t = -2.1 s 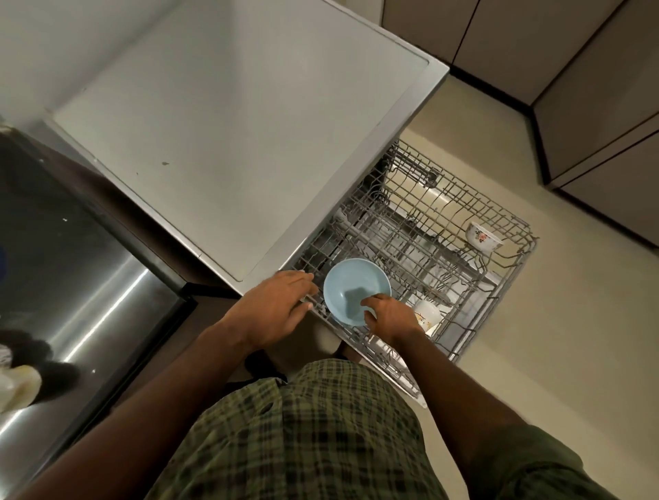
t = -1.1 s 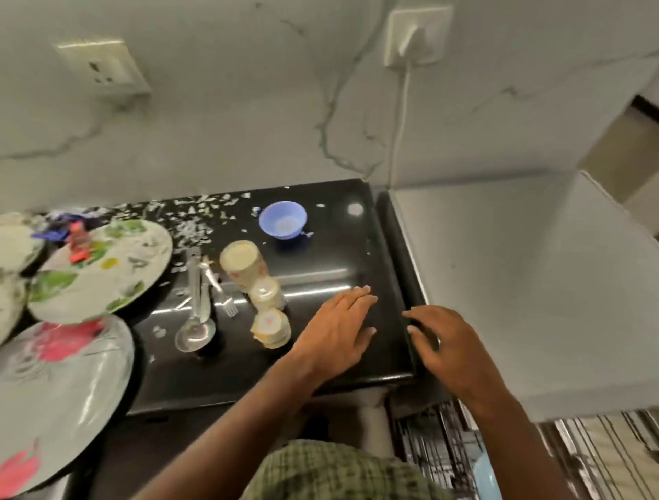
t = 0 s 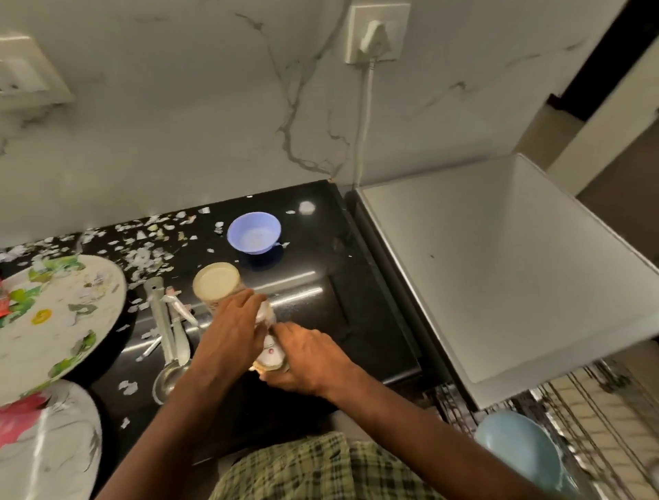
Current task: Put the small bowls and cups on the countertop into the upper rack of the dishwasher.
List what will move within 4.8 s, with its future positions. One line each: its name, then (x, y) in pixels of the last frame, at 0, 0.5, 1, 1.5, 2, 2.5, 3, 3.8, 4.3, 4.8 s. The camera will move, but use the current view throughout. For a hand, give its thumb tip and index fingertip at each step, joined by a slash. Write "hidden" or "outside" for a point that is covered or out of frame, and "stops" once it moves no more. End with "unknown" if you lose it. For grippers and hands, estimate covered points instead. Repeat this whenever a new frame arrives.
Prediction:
small white teacup: (264, 313) (308, 318) (516, 349) (633, 442) (571, 427) (545, 433) (533, 439) (559, 437) hidden hidden
small orange-banded teacup: (269, 356) (362, 342) (591, 396) outside (607, 490) (575, 490) (571, 490) hidden hidden hidden
left hand: (264, 328)/(264, 300) (316, 342)/(313, 307) (536, 385)/(542, 337) (640, 462)/outside (578, 436)/(597, 421) (554, 437)/(571, 420) (546, 450)/(556, 422) (598, 434)/(584, 402) (601, 373)/(607, 346) (377, 286)/(367, 253)
right hand: (263, 375)/(271, 331) (349, 350)/(371, 319) (583, 391)/(601, 388) outside (599, 495)/(624, 484) outside/(595, 486) (563, 499)/(595, 492) (574, 473)/(618, 465) (605, 381)/(628, 354) (396, 300)/(395, 270)

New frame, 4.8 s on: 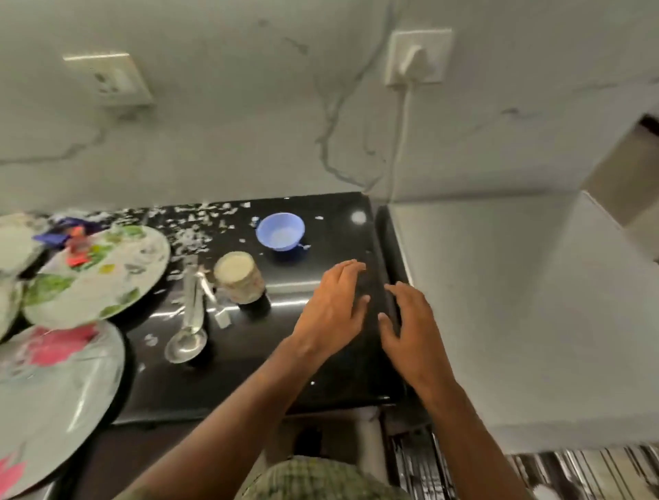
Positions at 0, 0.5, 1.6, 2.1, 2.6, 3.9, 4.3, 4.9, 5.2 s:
tall red floral mug: (239, 277) (252, 273) (464, 367) outside outside outside outside outside outside
left hand: (364, 298)/(360, 265) (258, 288)/(228, 250) (473, 436)/(517, 340) outside outside outside outside outside outside/(593, 442)
right hand: (382, 316)/(388, 287) (291, 307)/(293, 281) (467, 401)/(530, 365) outside outside outside outside outside outside

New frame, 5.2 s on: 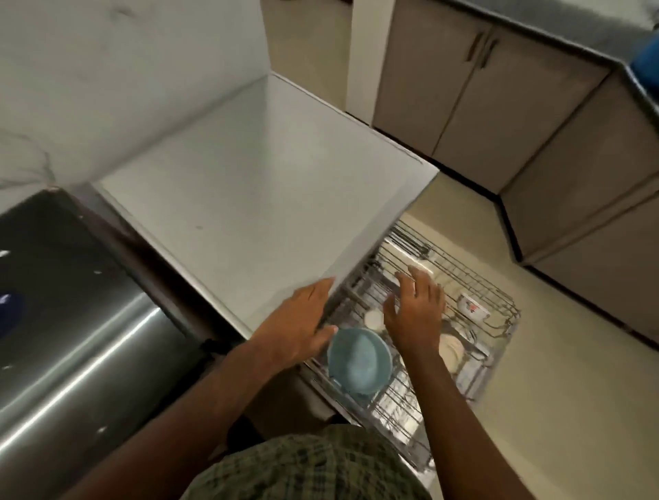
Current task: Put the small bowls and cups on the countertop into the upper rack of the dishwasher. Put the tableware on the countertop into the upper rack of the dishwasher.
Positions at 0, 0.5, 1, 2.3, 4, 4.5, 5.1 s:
small lavender bowl: hidden outside outside (107, 287) (441, 282) stops
left hand: (338, 325)/(331, 273) (157, 337)/(119, 292) (14, 398)/outside (81, 318)/(90, 305) (391, 306)/(384, 283) (381, 309)/(374, 283) (166, 348)/(152, 320)
right hand: (389, 297)/(400, 275) (204, 299)/(190, 275) (42, 388)/(13, 360) (127, 279)/(142, 264) (448, 290)/(448, 297) (437, 279)/(425, 285) (221, 262)/(223, 245)

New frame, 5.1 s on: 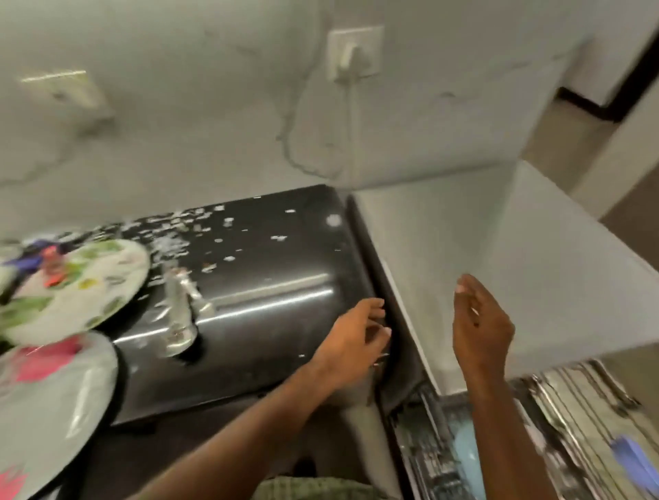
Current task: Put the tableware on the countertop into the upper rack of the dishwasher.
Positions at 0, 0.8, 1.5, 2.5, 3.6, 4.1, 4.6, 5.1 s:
steel ladle and large spoon: (177, 312) (138, 309) (170, 298) (267, 329) (321, 320) (317, 341) (383, 371) (533, 394)
fork and small spoon: (196, 294) (196, 294) (196, 294) (196, 294) (186, 293) (195, 293) (279, 283) (488, 360)
left hand: (386, 330)/(382, 304) (163, 319)/(151, 316) (188, 308)/(173, 310) (274, 309)/(288, 305) (194, 298)/(165, 298) (192, 309)/(184, 319) (277, 301)/(269, 307) (488, 371)/(489, 390)
right hand: (461, 291)/(462, 279) (222, 317)/(221, 305) (264, 305)/(258, 296) (277, 303)/(264, 303) (349, 283)/(335, 290) (351, 305)/(337, 311) (414, 337)/(393, 339) (508, 340)/(496, 352)

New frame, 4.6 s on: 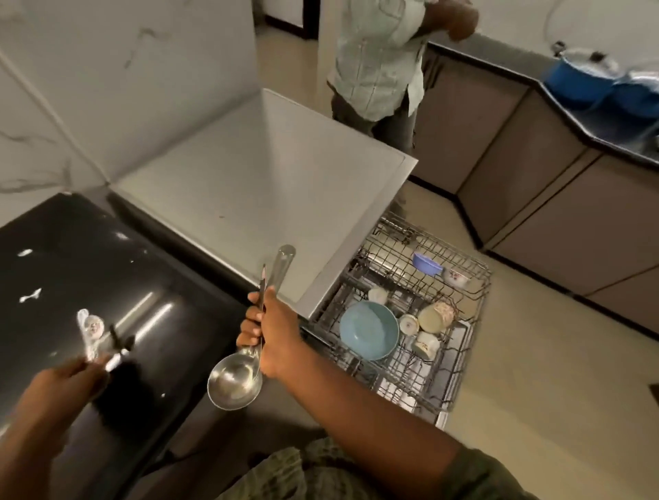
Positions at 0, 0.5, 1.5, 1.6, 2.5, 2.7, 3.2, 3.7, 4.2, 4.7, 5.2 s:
steel ladle and large spoon: (254, 335) (338, 281) (432, 286) (430, 282) (411, 291) (411, 291) (409, 291) (411, 290) (416, 285) (425, 291) (425, 291)
fork and small spoon: (92, 337) (348, 254) hidden hidden hidden hidden hidden hidden hidden hidden hidden
left hand: (101, 358)/(99, 370) (332, 272)/(339, 285) (420, 301)/(420, 306) (418, 298)/(421, 304) (412, 305)/(416, 308) (409, 307)/(414, 308) (407, 306)/(411, 308) (407, 300)/(411, 300) (410, 294)/(413, 294) (402, 276)/(403, 276) (328, 306)/(330, 302)
right hand: (267, 287)/(250, 302) (332, 240)/(330, 255) (412, 269)/(418, 273) (412, 270)/(417, 272) (406, 284)/(408, 280) (407, 285)/(407, 281) (408, 285)/(408, 280) (414, 283)/(412, 282) (431, 290)/(422, 276) (408, 284)/(401, 273) (340, 272)/(329, 269)

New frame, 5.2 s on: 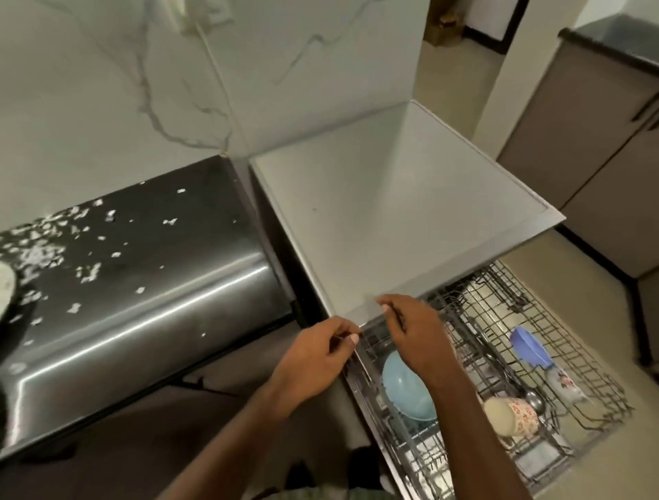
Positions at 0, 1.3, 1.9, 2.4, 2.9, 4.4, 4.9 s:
upper dishwasher wire rack: (484, 387) (484, 387) (484, 387) (484, 387) (484, 387) hidden (435, 308)
left hand: (354, 336)/(360, 333) (445, 480)/(435, 470) (470, 469)/(457, 460) (453, 458)/(449, 463) (467, 498)/outside unknown
right hand: (388, 307)/(379, 299) (475, 478)/(467, 461) (506, 456)/(496, 449) (490, 441)/(480, 436) (493, 456)/(482, 454) unknown

